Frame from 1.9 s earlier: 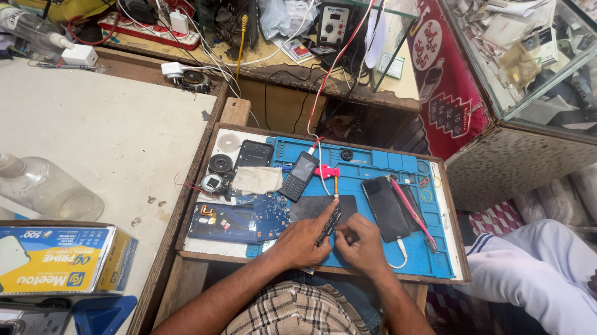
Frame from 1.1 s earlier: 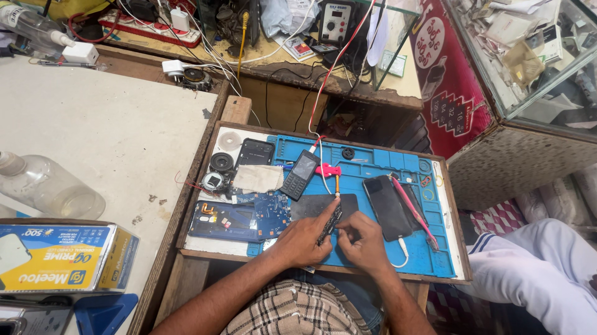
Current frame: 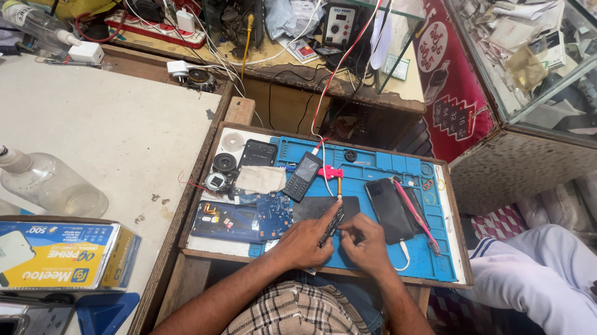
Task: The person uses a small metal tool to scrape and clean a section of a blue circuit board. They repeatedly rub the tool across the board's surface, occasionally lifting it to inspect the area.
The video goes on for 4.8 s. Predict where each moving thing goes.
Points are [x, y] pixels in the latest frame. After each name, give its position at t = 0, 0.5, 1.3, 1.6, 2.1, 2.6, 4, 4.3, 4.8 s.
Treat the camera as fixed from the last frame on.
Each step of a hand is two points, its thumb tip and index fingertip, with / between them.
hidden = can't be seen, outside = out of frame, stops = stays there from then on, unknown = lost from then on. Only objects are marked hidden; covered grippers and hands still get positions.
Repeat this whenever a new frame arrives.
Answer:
small thin metal scraping tool: [340, 229] [339, 229] [338, 229] [340, 228] [348, 229] [347, 230] [356, 230] stops
left hand: [329, 243]/[336, 197] [334, 242]/[336, 197] [331, 240]/[336, 197] [332, 240]/[334, 195] [331, 240]/[333, 193] [330, 241]/[333, 193] [326, 229]/[332, 210] [328, 231]/[331, 211] [328, 231]/[332, 201]
right hand: [344, 232]/[342, 228] [344, 232]/[342, 228] [342, 232]/[341, 227] [345, 232]/[343, 225] [352, 232]/[350, 227] [351, 234]/[349, 228] [363, 224]/[360, 217] stops

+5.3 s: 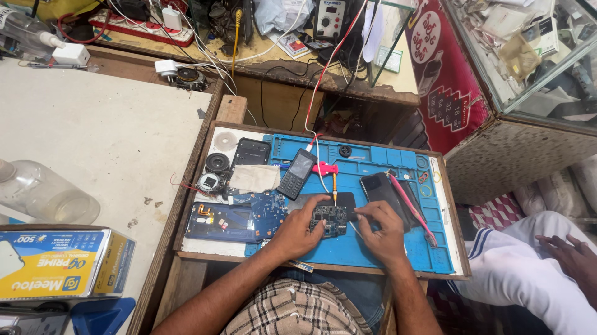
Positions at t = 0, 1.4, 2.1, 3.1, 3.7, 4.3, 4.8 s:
small dark blue circuit board: [329, 220] [337, 224] [337, 224] [340, 224] [338, 224] [333, 217] [337, 223]
small thin metal scraping tool: [354, 227] [360, 229] [359, 228] [348, 230] [344, 234] stops
left hand: [324, 223]/[328, 196] [332, 228]/[333, 204] [338, 242]/[334, 207] [341, 240]/[338, 209] [342, 240]/[339, 209] [337, 232]/[335, 200] [337, 238]/[337, 205]
right hand: [360, 216]/[358, 210] [360, 217]/[360, 209] [361, 218]/[359, 210] [352, 232]/[351, 227] [350, 237]/[348, 231] [343, 228]/[343, 222] [342, 238]/[342, 233]

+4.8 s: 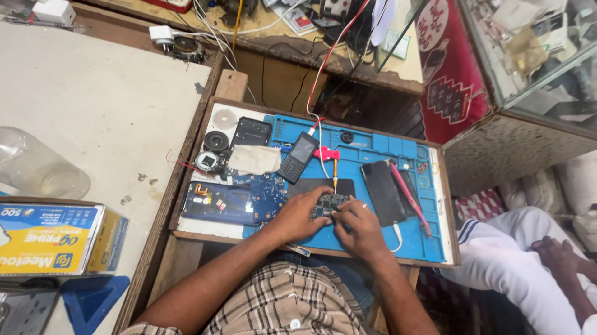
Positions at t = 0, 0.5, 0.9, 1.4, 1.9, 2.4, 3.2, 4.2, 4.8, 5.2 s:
small dark blue circuit board: [330, 207] [328, 207] [325, 207] [325, 202] [322, 195] [322, 195] [323, 192] [324, 194] stops
small thin metal scraping tool: [333, 217] [335, 212] [344, 209] [340, 204] stops
left hand: [329, 222]/[331, 189] [326, 222]/[328, 192] [325, 213]/[327, 191] [324, 209]/[324, 187] [322, 206]/[320, 179] [322, 205]/[319, 183] [324, 200]/[319, 179] [324, 206]/[323, 179] [324, 207]/[326, 170] [326, 209]/[328, 172]
right hand: [334, 222]/[335, 217] [340, 213]/[340, 206] [346, 204]/[345, 192] [346, 205]/[343, 198] [344, 206]/[344, 200] [344, 206]/[345, 200] [344, 206]/[345, 200] [344, 206]/[344, 199] [344, 205]/[343, 196] [347, 209]/[347, 202]

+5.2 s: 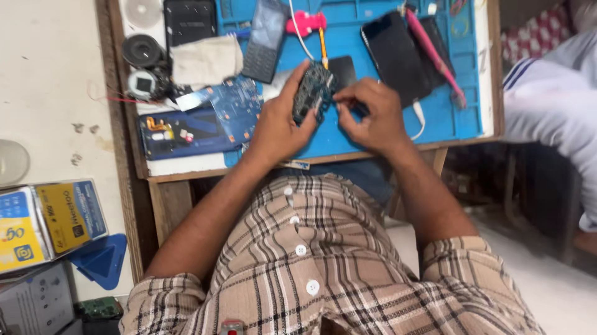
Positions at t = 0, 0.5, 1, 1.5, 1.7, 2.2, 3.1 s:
small dark blue circuit board: [312, 93] [314, 94] [308, 95] [302, 99] [303, 97] [299, 98] [298, 95]
small thin metal scraping tool: [332, 100] [326, 104] hidden hidden hidden [307, 112] [309, 109]
left hand: [313, 114]/[305, 61] [316, 113]/[307, 59] [309, 112]/[302, 53] [305, 118]/[298, 61] [303, 117]/[297, 63] [301, 118]/[295, 62] [303, 112]/[294, 59]
right hand: [341, 107]/[340, 99] [332, 108]/[334, 101] [326, 109]/[326, 102] [315, 119]/[317, 114] [313, 122]/[313, 113] [314, 116]/[315, 110] [313, 116]/[314, 107]

